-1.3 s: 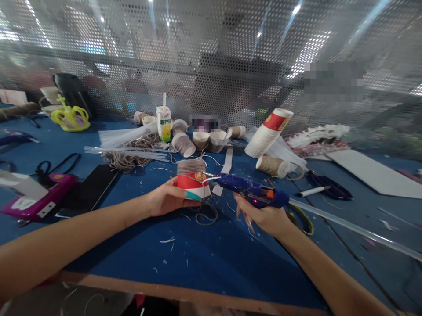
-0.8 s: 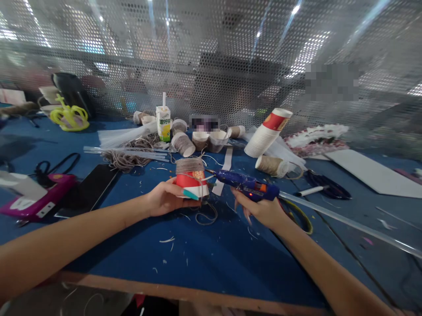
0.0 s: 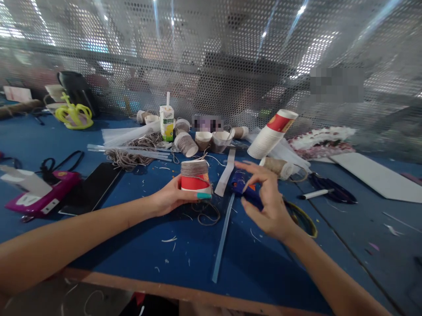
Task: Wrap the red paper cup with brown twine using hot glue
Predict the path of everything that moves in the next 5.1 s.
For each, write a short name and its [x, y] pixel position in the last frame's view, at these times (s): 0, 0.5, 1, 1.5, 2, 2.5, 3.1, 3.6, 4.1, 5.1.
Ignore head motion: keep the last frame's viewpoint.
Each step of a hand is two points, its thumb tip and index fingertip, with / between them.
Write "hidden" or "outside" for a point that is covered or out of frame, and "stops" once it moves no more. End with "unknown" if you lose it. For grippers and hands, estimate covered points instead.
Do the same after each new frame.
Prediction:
left hand: [203, 196]/[202, 179] [205, 201]/[207, 187] [205, 202]/[206, 185] [203, 197]/[203, 183] stops
right hand: [243, 196]/[248, 189] [222, 203]/[216, 203] [229, 187]/[244, 204] [242, 182]/[233, 186] [234, 185]/[245, 167] [235, 186]/[239, 169] [235, 184]/[247, 166] [236, 186]/[271, 147] [233, 189]/[235, 172] [237, 183]/[234, 184]

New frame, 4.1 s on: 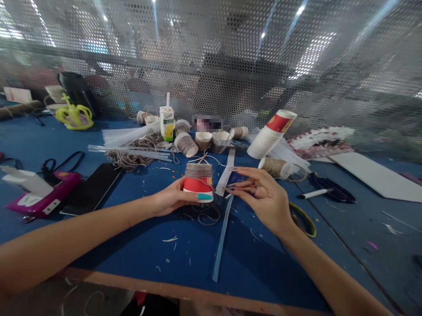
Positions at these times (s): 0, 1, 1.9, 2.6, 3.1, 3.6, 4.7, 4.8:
left hand: [204, 198]/[204, 182] [203, 197]/[203, 182] [201, 197]/[202, 182] [202, 197]/[203, 182] [203, 196]/[195, 172] [202, 195]/[178, 148] [202, 146]/[201, 144] [198, 146]/[195, 149]
right hand: [233, 188]/[235, 171] [237, 182]/[233, 183] [247, 172]/[236, 169] [252, 171]/[235, 165] [281, 160]/[246, 157] [324, 153]/[269, 143] [258, 150]/[256, 142] [235, 169]/[235, 149]

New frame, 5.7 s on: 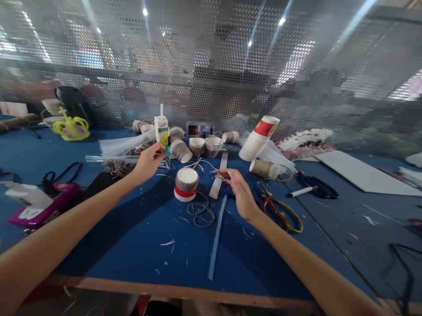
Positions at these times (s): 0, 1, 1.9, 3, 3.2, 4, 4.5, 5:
left hand: [165, 153]/[164, 157] [164, 139]/[161, 147] [189, 155]/[183, 157] [166, 164]/[171, 160] [165, 163]/[178, 151] [161, 159]/[182, 142] [166, 144]/[171, 139] [178, 153]/[178, 137]
right hand: [233, 174]/[219, 173] [188, 143]/[199, 158] [180, 166]/[183, 168] [203, 143]/[204, 142] [190, 155]/[192, 140] [187, 152]/[192, 160] [210, 143]/[217, 155] [182, 169]/[179, 149]

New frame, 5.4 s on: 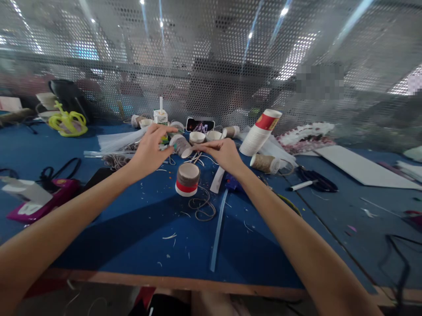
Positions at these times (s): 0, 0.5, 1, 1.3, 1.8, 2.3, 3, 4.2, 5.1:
red paper cup wrapped with brown twine: [187, 180] [189, 180] [191, 181] [190, 180] [190, 184] stops
left hand: [173, 146]/[178, 132] [192, 194]/[189, 157] [196, 187]/[192, 168] [191, 183]/[194, 171] [192, 192]/[196, 174] [190, 189]/[198, 173] [188, 188]/[197, 173] [193, 203]/[204, 183] [187, 200]/[200, 180]
right hand: [198, 147]/[195, 147] [207, 147]/[204, 148] [231, 150]/[222, 143] [223, 202]/[216, 201] [220, 203]/[210, 202] [242, 176]/[228, 193] [230, 192]/[216, 200] [202, 210]/[215, 184] [224, 199]/[222, 201]

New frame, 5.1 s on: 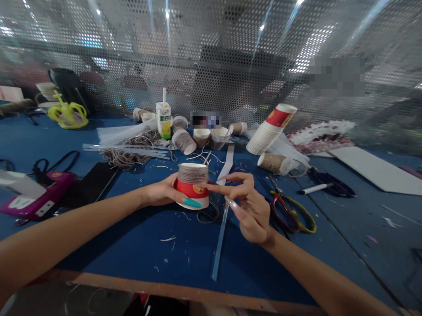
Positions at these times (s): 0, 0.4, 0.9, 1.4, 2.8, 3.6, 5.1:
red paper cup wrapped with brown twine: [193, 185] [193, 187] [193, 185] [192, 185] [191, 185] [193, 187] [192, 173]
blue hot glue gun: [233, 182] [233, 182] [233, 182] [233, 182] [233, 182] [233, 182] [244, 181]
left hand: [188, 201]/[204, 179] [191, 206]/[206, 180] [191, 202]/[206, 179] [189, 201]/[205, 181] [186, 203]/[206, 179] [183, 204]/[203, 183] [190, 188]/[200, 171]
right hand: [230, 202]/[229, 204] [225, 216]/[221, 213] [232, 205]/[216, 198] [248, 188]/[238, 202] [235, 198]/[221, 203] [220, 201]/[236, 171] [244, 191]/[248, 178]

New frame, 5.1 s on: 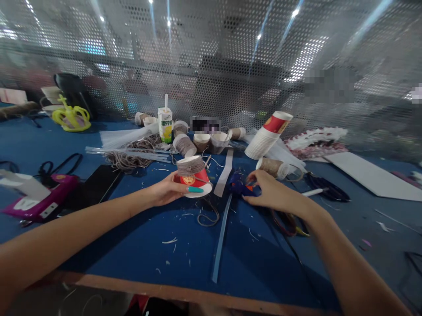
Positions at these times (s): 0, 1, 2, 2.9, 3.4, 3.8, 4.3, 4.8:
blue hot glue gun: [243, 185] [253, 183] [242, 195] [245, 195] [248, 194] [250, 192] [251, 190] hidden
right hand: [243, 195]/[246, 182] [231, 192]/[233, 196] [223, 200]/[239, 224] [225, 201]/[239, 222] [227, 201]/[240, 221] unknown

